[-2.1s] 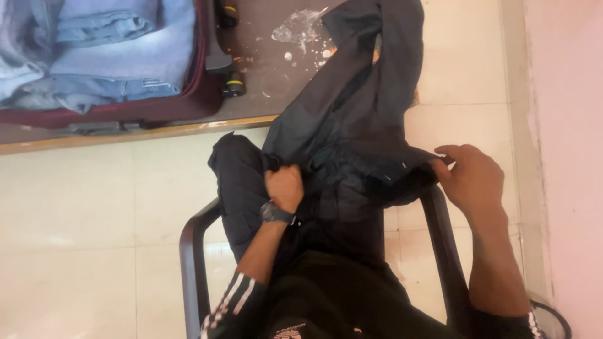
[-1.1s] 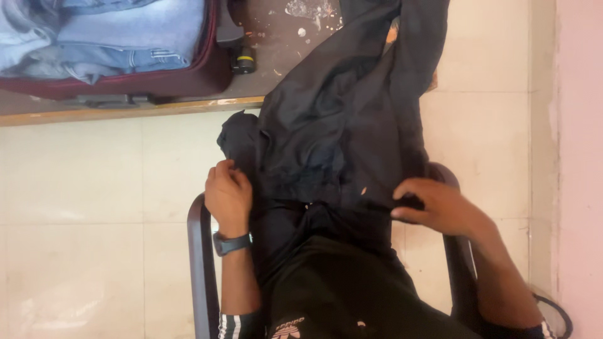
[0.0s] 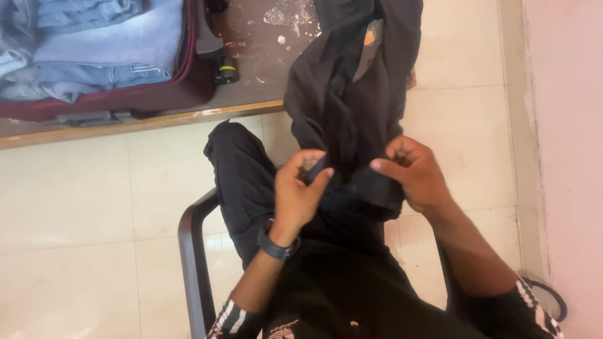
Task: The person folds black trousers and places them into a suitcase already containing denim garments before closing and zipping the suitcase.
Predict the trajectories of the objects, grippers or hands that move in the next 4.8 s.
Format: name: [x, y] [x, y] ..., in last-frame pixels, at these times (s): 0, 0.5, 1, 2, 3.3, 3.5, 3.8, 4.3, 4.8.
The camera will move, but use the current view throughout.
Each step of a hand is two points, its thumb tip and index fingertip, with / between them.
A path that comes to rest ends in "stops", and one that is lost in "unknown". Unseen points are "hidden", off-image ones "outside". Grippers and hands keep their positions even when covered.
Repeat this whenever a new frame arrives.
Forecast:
black trousers: [351, 104] [360, 94] [319, 108] [294, 119] [278, 132] [272, 129] [271, 133] [262, 77] [303, 98]
left hand: [332, 169]/[326, 154] [340, 187]/[329, 156] [242, 177]/[239, 148] [188, 206]/[184, 189] [164, 250]/[150, 244] [173, 266]/[158, 258] [183, 279]/[170, 272] [58, 206]/[54, 194] [99, 182]/[95, 171]
right hand: [376, 165]/[389, 162] [378, 164]/[373, 161] [400, 34]/[391, 32] [400, 57]/[411, 52] [435, 18]/[442, 9] outside [316, 8]/[329, 8] outside outside

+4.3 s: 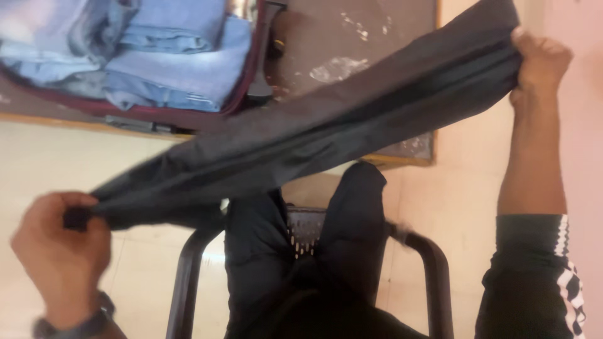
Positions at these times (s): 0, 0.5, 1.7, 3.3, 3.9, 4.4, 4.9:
black trousers: [306, 137] [339, 163] [303, 162] [292, 193] [273, 216] [274, 218] [272, 210]
left hand: [85, 218]/[86, 207] [126, 196]/[125, 183] [160, 205]/[151, 199] [17, 235]/[19, 229] [74, 256]/[82, 248] [77, 260]/[90, 252] [88, 253]/[98, 240]
right hand: [516, 34]/[528, 51] outside [430, 91]/[431, 85] unknown

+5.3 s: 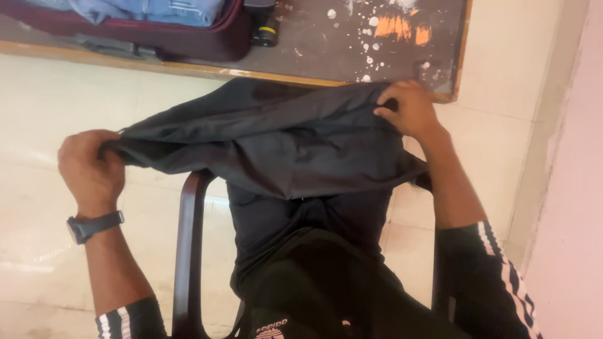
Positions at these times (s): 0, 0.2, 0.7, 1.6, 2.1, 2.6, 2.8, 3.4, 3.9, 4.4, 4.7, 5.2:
black trousers: [287, 137] [284, 136] [278, 134] [281, 131] [295, 135] [287, 140] [291, 144] [302, 130] [310, 148] [335, 151] [287, 134] [275, 131]
left hand: [104, 156]/[116, 147] [96, 144]/[105, 132] [121, 84]/[132, 74] [156, 180]/[167, 167] [251, 220]/[258, 202] [267, 250]/[265, 229] [240, 203]/[236, 196] [230, 129]/[208, 122] [238, 134]/[213, 129] [231, 166]/[227, 130] [147, 139]/[152, 127] [76, 136]/[82, 128]
right hand: [376, 112]/[382, 102] [369, 107]/[373, 92] [395, 42]/[400, 46] [262, 55]/[264, 48] [357, 78]/[357, 77] [252, 87]/[252, 84] [262, 92]/[266, 88] [291, 171]/[292, 166] [277, 191]/[268, 180] [268, 122]/[262, 119] [306, 155]/[308, 142] [339, 132]/[340, 130]

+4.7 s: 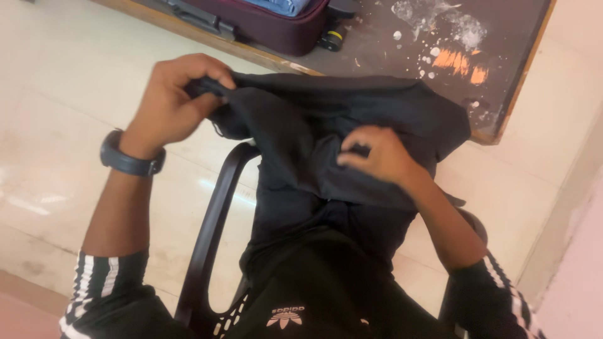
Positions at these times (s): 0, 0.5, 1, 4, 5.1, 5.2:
black trousers: [339, 127] [322, 126] [305, 123] [313, 124] [347, 110] [343, 116]
left hand: [219, 97]/[230, 86] [153, 82]/[162, 75] [130, 84]/[146, 58] [95, 83]/[106, 92] [98, 106]/[100, 104] [97, 118]/[99, 116]
right hand: [346, 154]/[350, 143] [376, 145]/[377, 143] [400, 157]/[405, 144] [549, 172]/[551, 167] outside outside

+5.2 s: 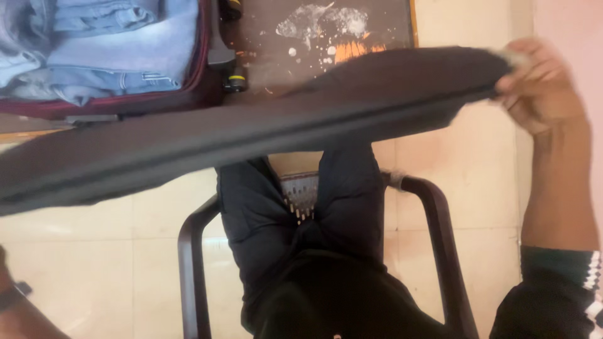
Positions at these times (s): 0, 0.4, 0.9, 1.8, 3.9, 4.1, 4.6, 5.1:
black trousers: [259, 132] [269, 166] [246, 131] [313, 111] [281, 56] [278, 77] [268, 96] [270, 102]
left hand: [29, 233]/[30, 230] [53, 250]/[46, 246] [16, 207]/[5, 202] [279, 259]/[283, 238] [223, 145]/[205, 146] [219, 152]/[209, 151] [210, 172]/[204, 167] [204, 161]/[206, 156]
right hand: [510, 75]/[527, 49] [447, 158]/[442, 145] [464, 1]/outside [378, 77]/[386, 72] outside [319, 106]/[320, 86] [301, 224]/[284, 176] [288, 187]/[298, 160]

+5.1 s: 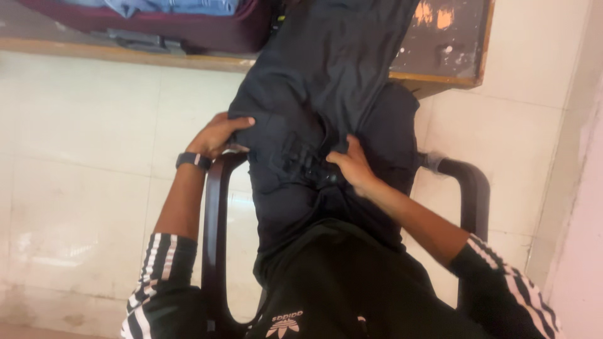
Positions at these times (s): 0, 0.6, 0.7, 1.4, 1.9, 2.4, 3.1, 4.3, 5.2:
black trousers: [325, 71] [332, 62] [330, 56] [344, 58] [366, 101] [381, 56] [377, 48] outside [390, 10]
left hand: [251, 122]/[252, 119] [241, 118]/[242, 119] [244, 115]/[246, 120] [244, 72]/[250, 69] [279, 180]/[262, 137] [288, 39]/[295, 39] [324, 123]/[327, 81] [349, 43]/[348, 40] [353, 108]/[342, 105]
right hand: [328, 164]/[341, 138] [328, 161]/[327, 165] [332, 158]/[328, 160] [410, 95]/[404, 97] [398, 203]/[414, 189] [468, 89]/[451, 88] [389, 143]/[398, 104] [384, 57]/[392, 24] [418, 14]/outside

